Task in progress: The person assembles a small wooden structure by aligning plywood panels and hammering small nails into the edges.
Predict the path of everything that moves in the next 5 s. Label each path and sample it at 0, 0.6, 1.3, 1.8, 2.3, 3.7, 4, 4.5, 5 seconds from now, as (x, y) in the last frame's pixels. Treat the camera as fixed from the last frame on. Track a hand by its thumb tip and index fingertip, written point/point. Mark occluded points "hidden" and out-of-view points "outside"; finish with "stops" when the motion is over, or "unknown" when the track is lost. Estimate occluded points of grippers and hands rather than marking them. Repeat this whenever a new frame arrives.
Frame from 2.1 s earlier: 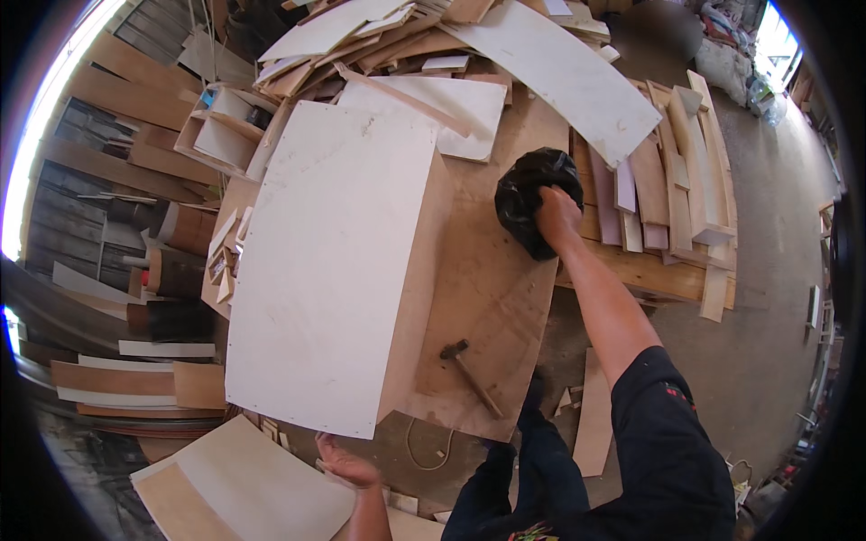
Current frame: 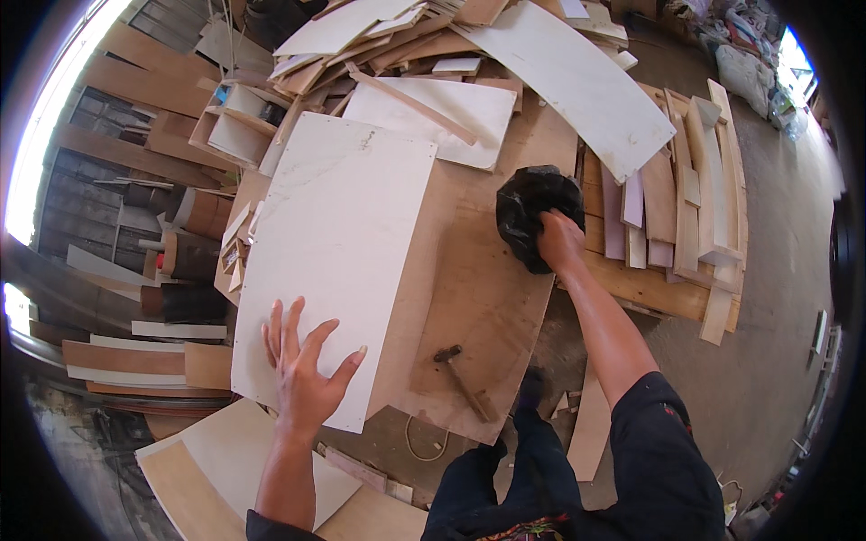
small nail: hidden hidden (514, 196) (439, 192) (433, 185) (433, 193) stops
left hand: (356, 356)/(333, 329) (367, 345)/(350, 310) (332, 189)/(318, 130) (336, 199)/(318, 134) (340, 197)/(322, 132) stops
right hand: (543, 226)/(542, 220) (546, 210)/(548, 205) (490, 203)/(491, 213) (444, 197)/(446, 189) (446, 189)/(442, 183) (449, 199)/(445, 196) stops

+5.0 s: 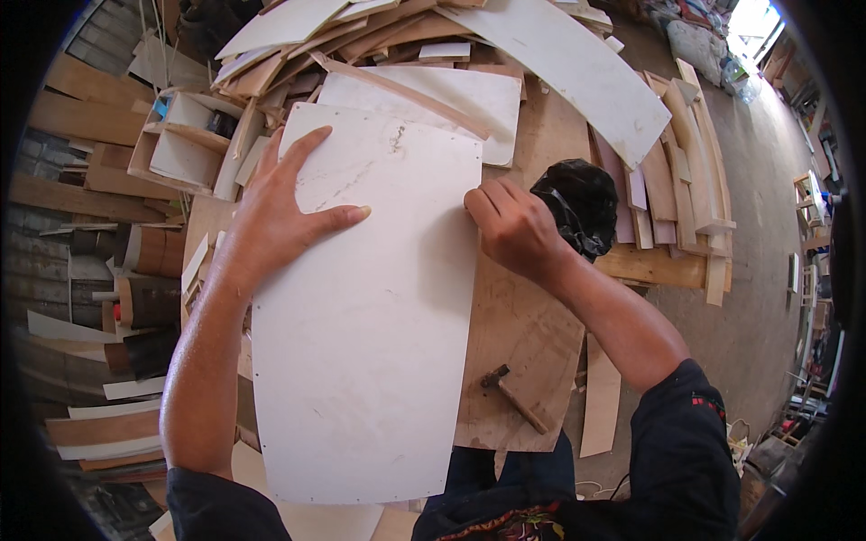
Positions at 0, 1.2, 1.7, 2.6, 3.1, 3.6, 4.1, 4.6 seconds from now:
white-topped plywood structure: (368, 293) (363, 314) (364, 300) stops
wooden-handled hammer: (513, 398) (510, 391) (545, 325) (525, 232) (525, 233) (525, 236) (530, 235) (531, 229)
right hand: (487, 212)/(485, 210) (502, 390)/(516, 385) (549, 344)/(554, 336) (539, 258)/(539, 218) (537, 260)/(538, 219) (537, 264)/(538, 223) (537, 258)/(539, 219) (540, 258)/(543, 217)

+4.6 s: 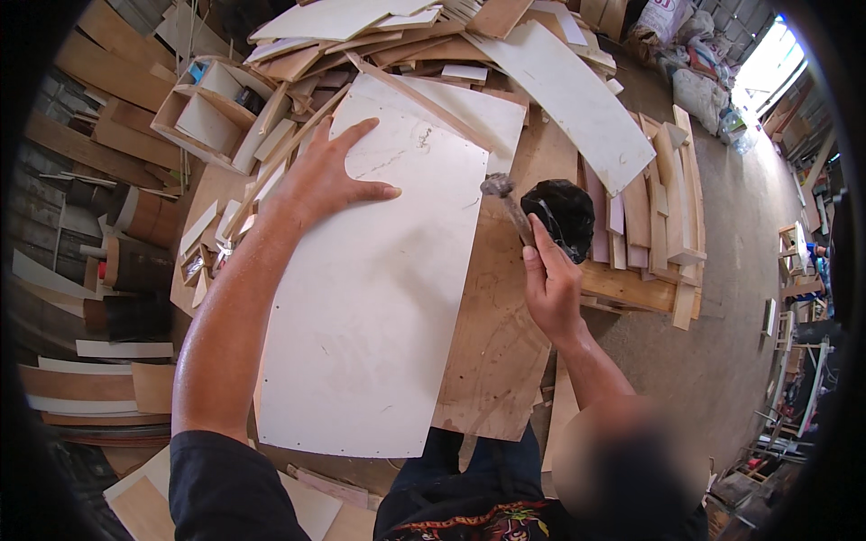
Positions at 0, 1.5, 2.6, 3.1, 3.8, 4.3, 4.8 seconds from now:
white-topped plywood structure: (375, 262) (374, 260) (373, 262) (374, 261) (373, 261) (376, 260) (358, 290)
wooden-handled hammer: (521, 220) (513, 225) (516, 228) (511, 229) (512, 229) (525, 253) (495, 328)
left hand: (396, 198)/(369, 120) (395, 198)/(368, 119) (394, 200)/(369, 119) (394, 198)/(369, 119) (393, 199)/(368, 119) (394, 200)/(370, 117) (318, 264)/(296, 198)
right hand: (525, 248)/(531, 215) (520, 249)/(526, 215) (521, 252)/(527, 220) (516, 251)/(522, 220) (518, 255)/(524, 223) (528, 275)/(536, 247) (497, 346)/(503, 327)

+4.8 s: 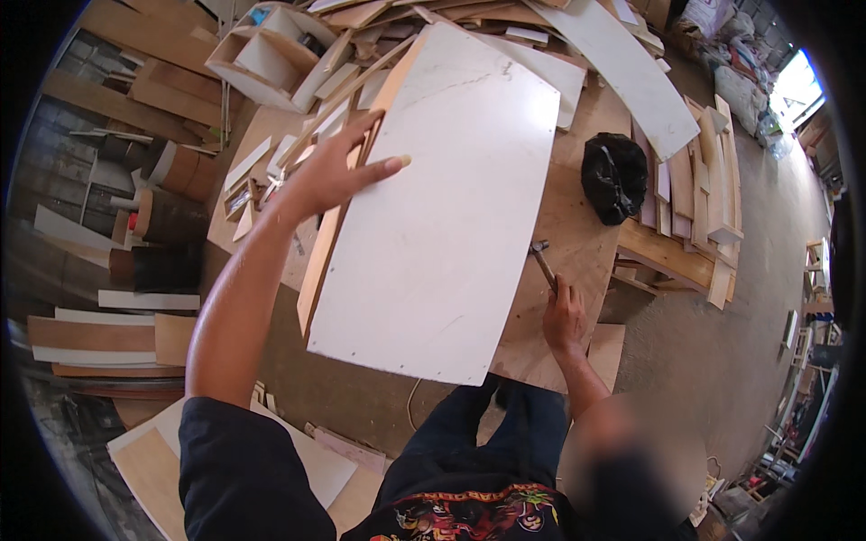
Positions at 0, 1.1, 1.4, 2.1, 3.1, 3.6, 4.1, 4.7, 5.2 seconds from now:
white-topped plywood structure: (433, 203) (480, 184) (483, 154) (485, 136) (397, 152) (392, 146) (422, 230) stops
left hand: (400, 167)/(375, 113) (367, 269)/(303, 250) (358, 258)/(299, 250) (362, 263)/(309, 253) (319, 247)/(289, 232) (319, 246)/(288, 233) (350, 303)/(305, 309) (488, 322)/(466, 345) (491, 325)/(471, 341)
right hand: (550, 294)/(557, 275) (594, 305)/(606, 293) (597, 278)/(601, 263) (593, 270)/(599, 257) (561, 315)/(561, 292) (558, 317)/(562, 293) unknown

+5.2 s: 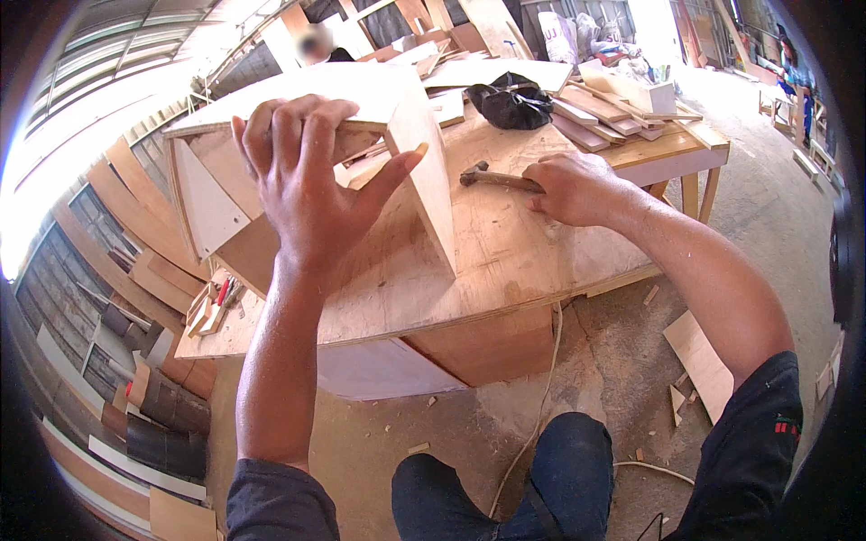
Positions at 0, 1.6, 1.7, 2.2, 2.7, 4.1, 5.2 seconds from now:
white-topped plywood structure: (325, 156) (315, 170) (318, 167) (317, 165) (315, 166) (346, 138) (330, 153)
wooden-handled hammer: (516, 181) (483, 70) (487, 51) (492, 72) (489, 76) (525, 191) (525, 191)
left hand: (411, 156)/(352, 108) (424, 153)/(370, 108) (423, 153)/(368, 107) (426, 153)/(372, 109) (430, 152)/(370, 105) (384, 302)/(376, 253) (394, 282)/(400, 243)
right hand: (537, 207)/(537, 182) (537, 76)/(533, 80) (544, 64)/(534, 65) (552, 79)/(542, 86) (555, 79)/(549, 91) (540, 121)/(532, 119) (525, 135)/(524, 134)

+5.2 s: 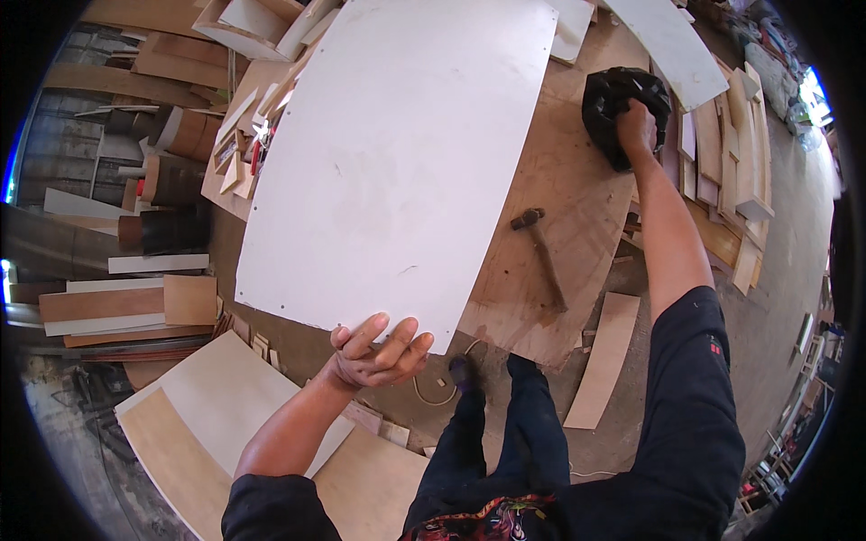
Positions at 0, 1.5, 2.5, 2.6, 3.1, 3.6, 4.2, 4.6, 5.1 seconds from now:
white-topped plywood structure: (392, 162) (392, 170) (424, 285) (425, 284) (425, 279) (430, 271) (432, 276) (431, 277) (424, 282)
small nail: hidden hidden (450, 257) (451, 265) (451, 237) (448, 221) (451, 221) stops
left hand: (419, 349)/(428, 339) (445, 321)/(438, 319) (438, 275)/(422, 296) (438, 275)/(418, 293) (436, 271)/(422, 287) (438, 263)/(421, 285) (436, 265)/(424, 292) stops
right hand: (622, 111)/(624, 103) (575, 224)/(571, 232) (457, 261)/(455, 246) (452, 269)/(460, 256) (464, 238)/(455, 226) (442, 227)/(446, 204) (446, 226)/(450, 206) (458, 224)/(450, 215) (470, 222)/(464, 221)

